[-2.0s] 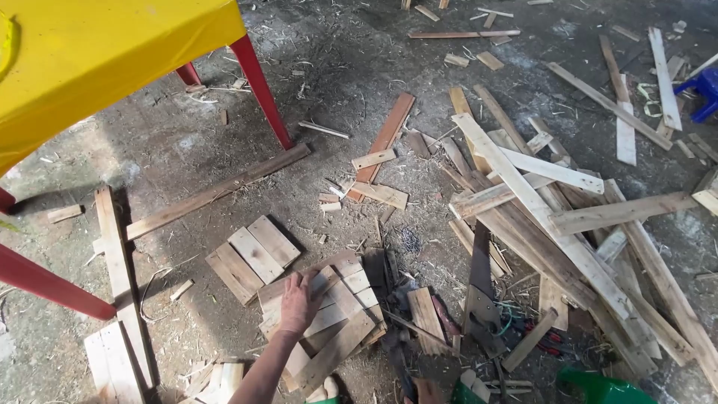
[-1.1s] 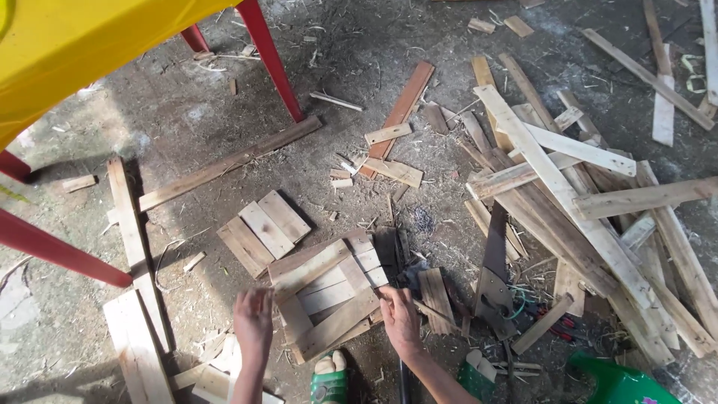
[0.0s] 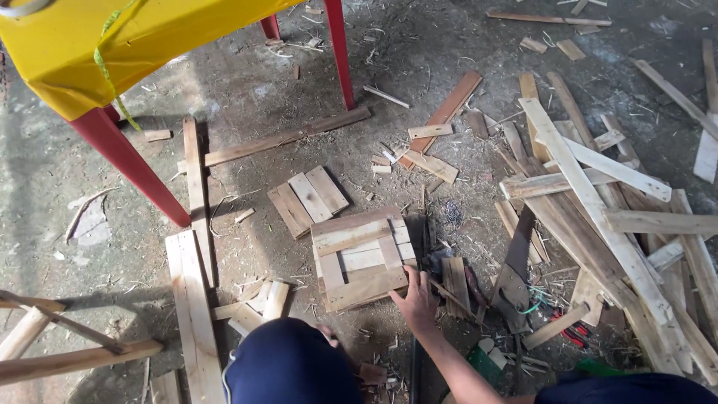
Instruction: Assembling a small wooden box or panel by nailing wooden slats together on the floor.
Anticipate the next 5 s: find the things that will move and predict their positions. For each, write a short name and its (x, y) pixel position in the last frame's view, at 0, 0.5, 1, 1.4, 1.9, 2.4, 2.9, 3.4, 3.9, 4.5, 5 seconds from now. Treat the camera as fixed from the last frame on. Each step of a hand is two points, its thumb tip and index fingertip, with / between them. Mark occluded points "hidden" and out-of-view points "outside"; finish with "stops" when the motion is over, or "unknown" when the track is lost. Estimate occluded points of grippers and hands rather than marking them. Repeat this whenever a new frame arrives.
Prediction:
two-tone white and tan slat: (274, 303) (274, 303) (274, 303) (274, 303) (262, 306) (357, 249) stops
left hand: (335, 359)/(315, 328) (343, 304)/(338, 275) (344, 300)/(338, 273) (258, 359)/(241, 349) (276, 338)/(261, 331) (340, 279)/(339, 251) (334, 265)/(319, 243) (334, 263)/(320, 247) (283, 300)/(280, 293) (277, 337)/(248, 348) (282, 343)/(258, 347)
right hand: (391, 294)/(405, 270) (396, 286)/(406, 261) (393, 285)/(404, 260) (393, 284)/(396, 258) (359, 306)/(353, 290) (386, 247)/(386, 237) (393, 247)/(396, 233) (391, 247)/(395, 232) (393, 254)/(390, 241) (384, 278)/(377, 271) (375, 295)/(367, 292)

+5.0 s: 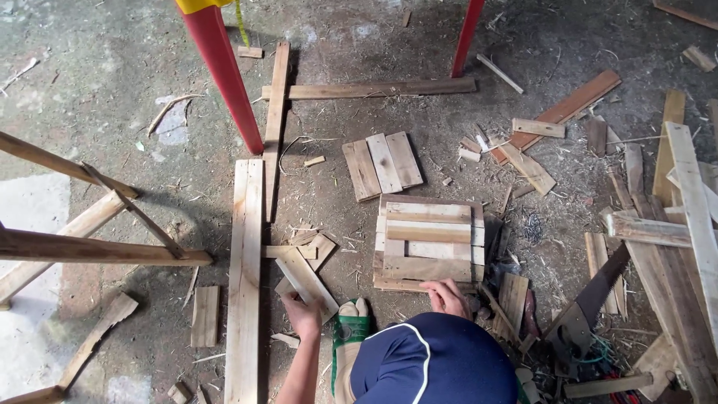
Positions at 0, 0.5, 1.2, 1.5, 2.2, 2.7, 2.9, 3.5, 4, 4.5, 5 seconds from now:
wide pale slat: (307, 285) (310, 294) (327, 305) stops
narrow tan slat: (287, 252) (287, 252) (324, 232) (421, 262) (436, 259) (435, 259) (431, 260) (431, 262) (435, 259) (428, 268) (429, 273)
light brown knotted slat: (314, 255) (314, 255) (323, 262) (314, 275) stops
left hand: (320, 298)/(296, 292) (306, 309)/(304, 300) (328, 241)/(328, 232) (400, 257)/(403, 259) (394, 255)/(395, 247) (393, 257)/(389, 250) (391, 258)/(387, 253) (392, 256)/(386, 253) (396, 263)/(394, 249) (395, 277)/(398, 268) (399, 275)/(403, 268)
right hand: (433, 293)/(424, 287) (415, 314)/(407, 313) (441, 299)/(433, 294) (453, 255)/(454, 238) (467, 261)/(472, 259) (467, 269)/(472, 263) (463, 269)/(468, 263) (467, 273)/(470, 265) (462, 286)/(464, 276) (447, 282)/(449, 268) (449, 282)/(450, 271)

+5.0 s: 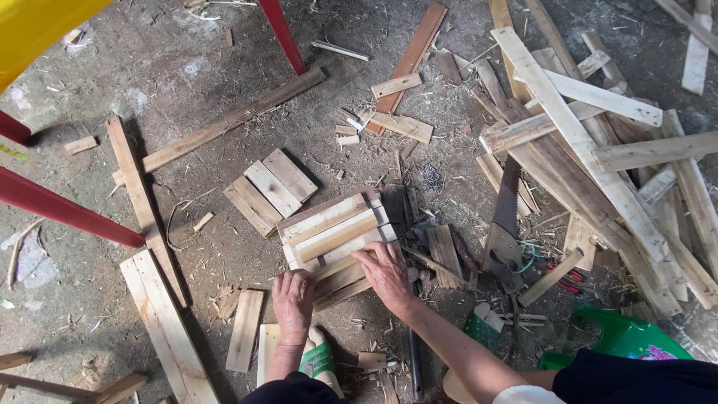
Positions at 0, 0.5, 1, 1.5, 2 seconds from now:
left hand: (312, 284)/(310, 278) (314, 277)/(310, 270) (310, 282)/(305, 271) (308, 281)/(304, 272) (299, 264)/(297, 259)
right hand: (362, 262)/(355, 253) (360, 248)/(360, 247) (369, 247)/(368, 231) (371, 248)/(369, 231) (382, 234)/(372, 220)

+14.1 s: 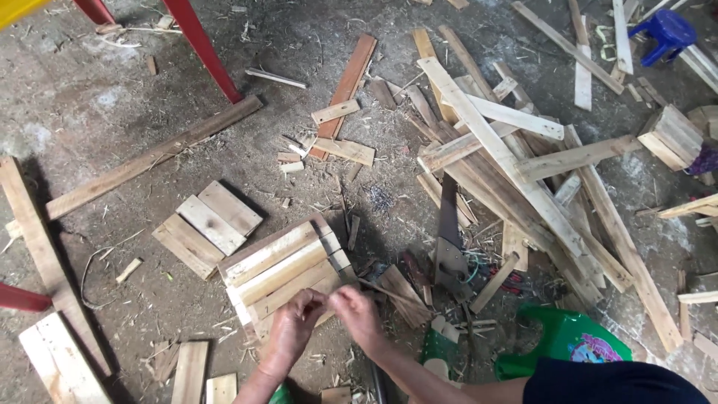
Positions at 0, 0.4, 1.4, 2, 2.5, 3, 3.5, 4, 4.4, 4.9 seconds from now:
claw hammer: (377, 379) (373, 325) (359, 322) (298, 299) (275, 296) (272, 296) (274, 288) (280, 288) (273, 293) (276, 288)
small metal nail: (326, 297) (241, 270) (233, 273) (240, 281) (239, 282) (240, 283) (239, 279) (241, 281) (238, 284) hidden
left hand: (323, 308)/(325, 301) (249, 276)/(246, 270) (243, 285)/(235, 273) (247, 283)/(245, 283) (244, 282)/(240, 287) (243, 282)/(240, 287) (242, 282)/(240, 287) (242, 284)/(238, 288) (240, 285)/(235, 288) (252, 288)/(232, 273)
right hand: (339, 299)/(336, 300) (368, 346)/(379, 328) (355, 345)/(356, 342) (297, 321)/(299, 316) (277, 316)/(280, 314) (279, 311)/(281, 310) (281, 306)/(283, 307) (283, 304)/(286, 301) stops

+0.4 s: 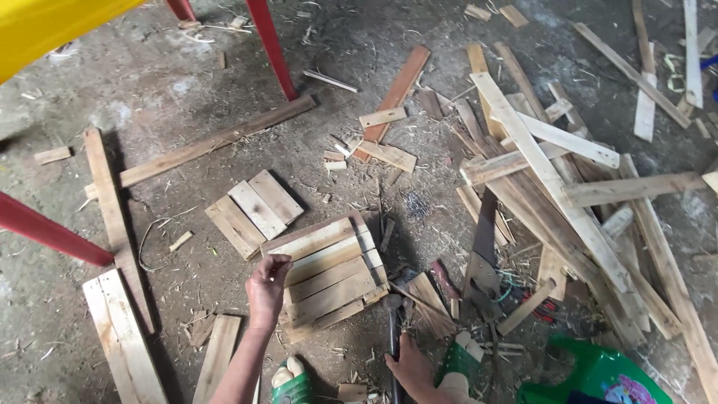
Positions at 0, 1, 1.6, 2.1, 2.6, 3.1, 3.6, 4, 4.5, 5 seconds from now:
claw hammer: (395, 337) (385, 330) (332, 296) (311, 289) (308, 289) (310, 281) (315, 282) (308, 287) (312, 282) (313, 280)
small metal nail: (283, 259) (274, 262) (279, 270) (278, 271) (278, 272) (278, 268) (280, 271) (277, 273) hidden hidden
left hand: (289, 266)/(287, 260) (281, 275)/(276, 262) (285, 273)/(284, 273) (282, 272)/(278, 276) (281, 272)/(278, 276) (281, 271)/(278, 276) (281, 273)/(277, 276) (278, 274)/(274, 276) (289, 278)/(273, 261) (290, 280)/(279, 261)
right hand: (388, 356)/(401, 340) (379, 351)/(381, 349) (328, 317)/(331, 312) (310, 308)/(313, 307) (312, 304)/(314, 304) (315, 300)/(316, 301) (317, 298)/(319, 296) stops

